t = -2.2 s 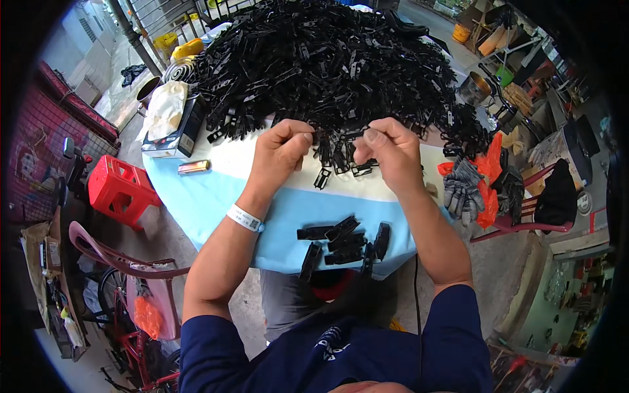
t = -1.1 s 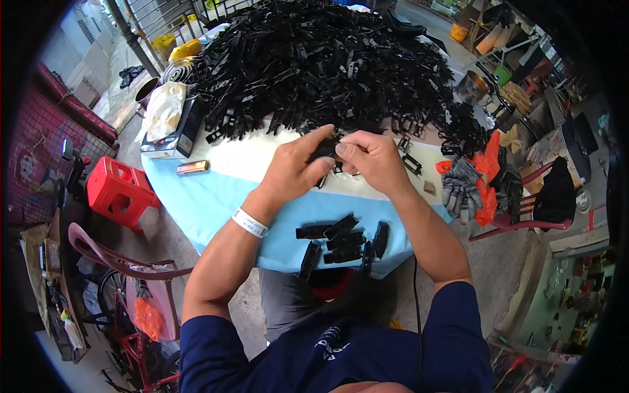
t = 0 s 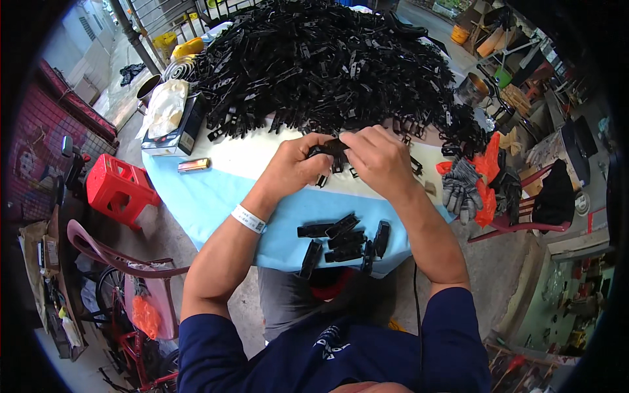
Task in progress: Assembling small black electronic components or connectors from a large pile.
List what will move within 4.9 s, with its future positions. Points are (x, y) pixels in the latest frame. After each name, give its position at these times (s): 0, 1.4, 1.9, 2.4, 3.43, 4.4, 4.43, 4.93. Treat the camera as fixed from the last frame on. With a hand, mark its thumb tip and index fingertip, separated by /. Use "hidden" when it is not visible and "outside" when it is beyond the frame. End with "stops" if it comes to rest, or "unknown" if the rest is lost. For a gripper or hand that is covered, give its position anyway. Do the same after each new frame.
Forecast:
black plastic clip: (326, 150) (330, 147) (332, 226) (361, 205) stops
black plastic clip: hidden hidden hidden hidden (314, 156) (323, 147) (324, 147) (331, 146)
left hand: (329, 161)/(335, 147) (324, 157)/(331, 124) (288, 137)/(287, 118) (281, 131)/(288, 114) (306, 168)/(315, 155) (321, 158)/(326, 133) (320, 158)/(325, 133) (322, 162)/(330, 136)
right hand: (353, 150)/(347, 137) (340, 160)/(339, 143) (345, 205)/(335, 196) (367, 147)/(363, 141) (356, 146)/(355, 137) (348, 132)/(349, 140) stops

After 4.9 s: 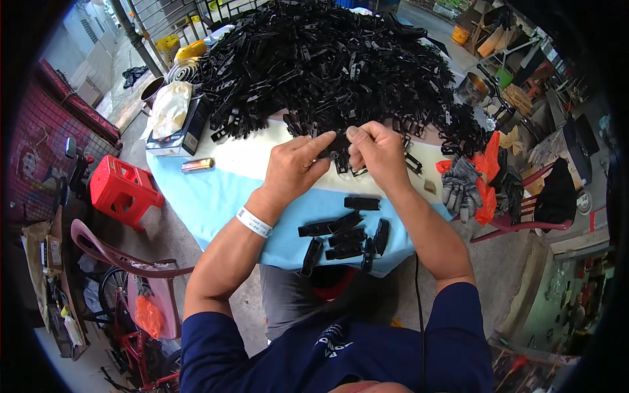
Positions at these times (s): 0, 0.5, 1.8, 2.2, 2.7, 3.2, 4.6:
black plastic clip: (332, 145) (317, 149) (310, 143) (329, 146) (328, 147) (331, 166) (334, 211)
left hand: (323, 161)/(331, 136) (307, 148)/(314, 145) (315, 151)/(314, 137) (325, 157)/(327, 141) (324, 159)/(328, 143) (309, 141)/(318, 121) (302, 138)/(307, 122)
right hand: (350, 127)/(351, 141) (357, 130)/(355, 125) (400, 114)/(406, 98) (339, 152)/(338, 129) (336, 155)/(333, 132) (348, 159)/(341, 145) (366, 153)/(357, 139)

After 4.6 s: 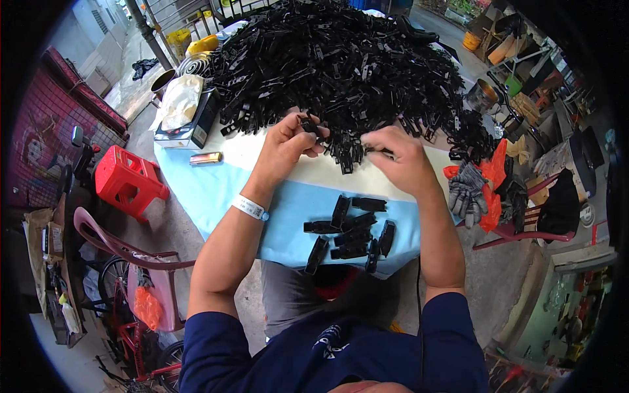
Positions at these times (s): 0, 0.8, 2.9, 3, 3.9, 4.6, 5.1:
black plastic clip: (311, 128) (311, 192) (325, 147) (324, 147) (345, 152) (344, 238) (344, 238)
left hand: (312, 136)/(318, 120) (293, 192)/(298, 177) (332, 152)/(331, 142) (333, 153)/(331, 142) (339, 159)/(345, 146) (286, 127)/(284, 112) (298, 140)/(294, 135)
right hand: (375, 154)/(367, 140) (380, 141)/(379, 133) (410, 126)/(412, 128) (409, 127)/(412, 129) (357, 157)/(355, 140) (361, 173)/(354, 168) (335, 197)/(331, 192)

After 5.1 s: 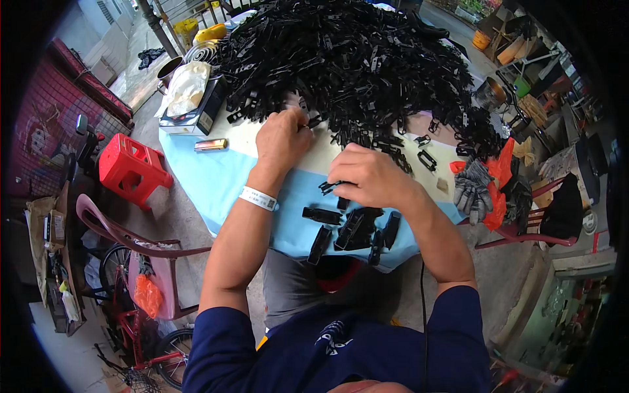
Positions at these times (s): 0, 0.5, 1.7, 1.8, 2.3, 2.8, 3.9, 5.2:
black plastic clip: (314, 122) (318, 118) (334, 131) (335, 130) (332, 127) (309, 121) (314, 118) hidden
left hand: (305, 129)/(301, 124) (310, 115)/(319, 111) (326, 133)/(334, 130) (324, 131)/(331, 128) (321, 125)/(330, 123) (298, 112)/(306, 108) (306, 111)/(315, 107) unknown
right hand: (340, 187)/(337, 183) (336, 188)/(331, 183) (361, 117)/(359, 99) (354, 113)/(349, 93) (401, 100)/(400, 79) (334, 177)/(324, 170) (408, 110)/(401, 108) (432, 159)/(433, 145)

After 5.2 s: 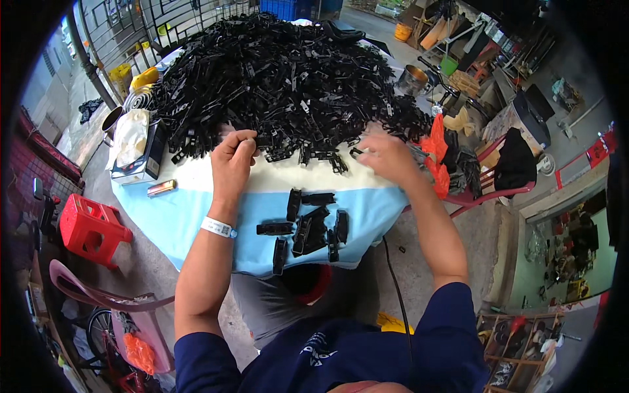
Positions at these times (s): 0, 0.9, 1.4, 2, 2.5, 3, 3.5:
black plastic clip: hidden (280, 147) (284, 161) (285, 232) stops
black plastic clip: hidden (236, 143) (236, 143) (245, 146) (238, 142) (248, 133) (284, 152)
right hand: (365, 154)/(362, 141) (294, 150)/(290, 132) (300, 158)/(292, 145) (314, 139)/(310, 133) (346, 155)/(348, 149) (333, 160)/(328, 140) (298, 151)/(286, 131)

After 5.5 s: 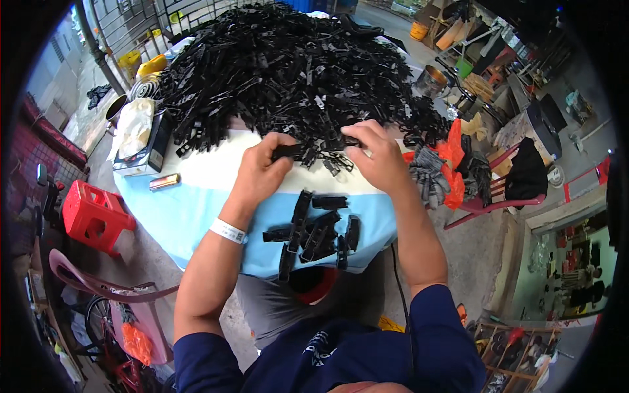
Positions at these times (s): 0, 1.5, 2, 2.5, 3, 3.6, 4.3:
black plastic clip: (287, 151) (323, 218) stops
black plastic clip: hidden (272, 142) (280, 170) (264, 137) (303, 156) stops
black plastic clip frame: hidden (335, 166) (323, 186) (325, 182) (311, 164) hidden hidden
left hand: (287, 160)/(291, 143) (265, 147)/(270, 129) (267, 161)/(270, 155) (263, 152)/(263, 141) (301, 167)/(308, 145) (300, 167)/(305, 146) (285, 154)/(290, 151)
right hand: (354, 148)/(351, 130) (333, 152)/(327, 146) (339, 159)/(332, 156) (326, 180)/(318, 172) (320, 158)/(319, 160) (311, 160)/(314, 164) (367, 147)/(360, 136)

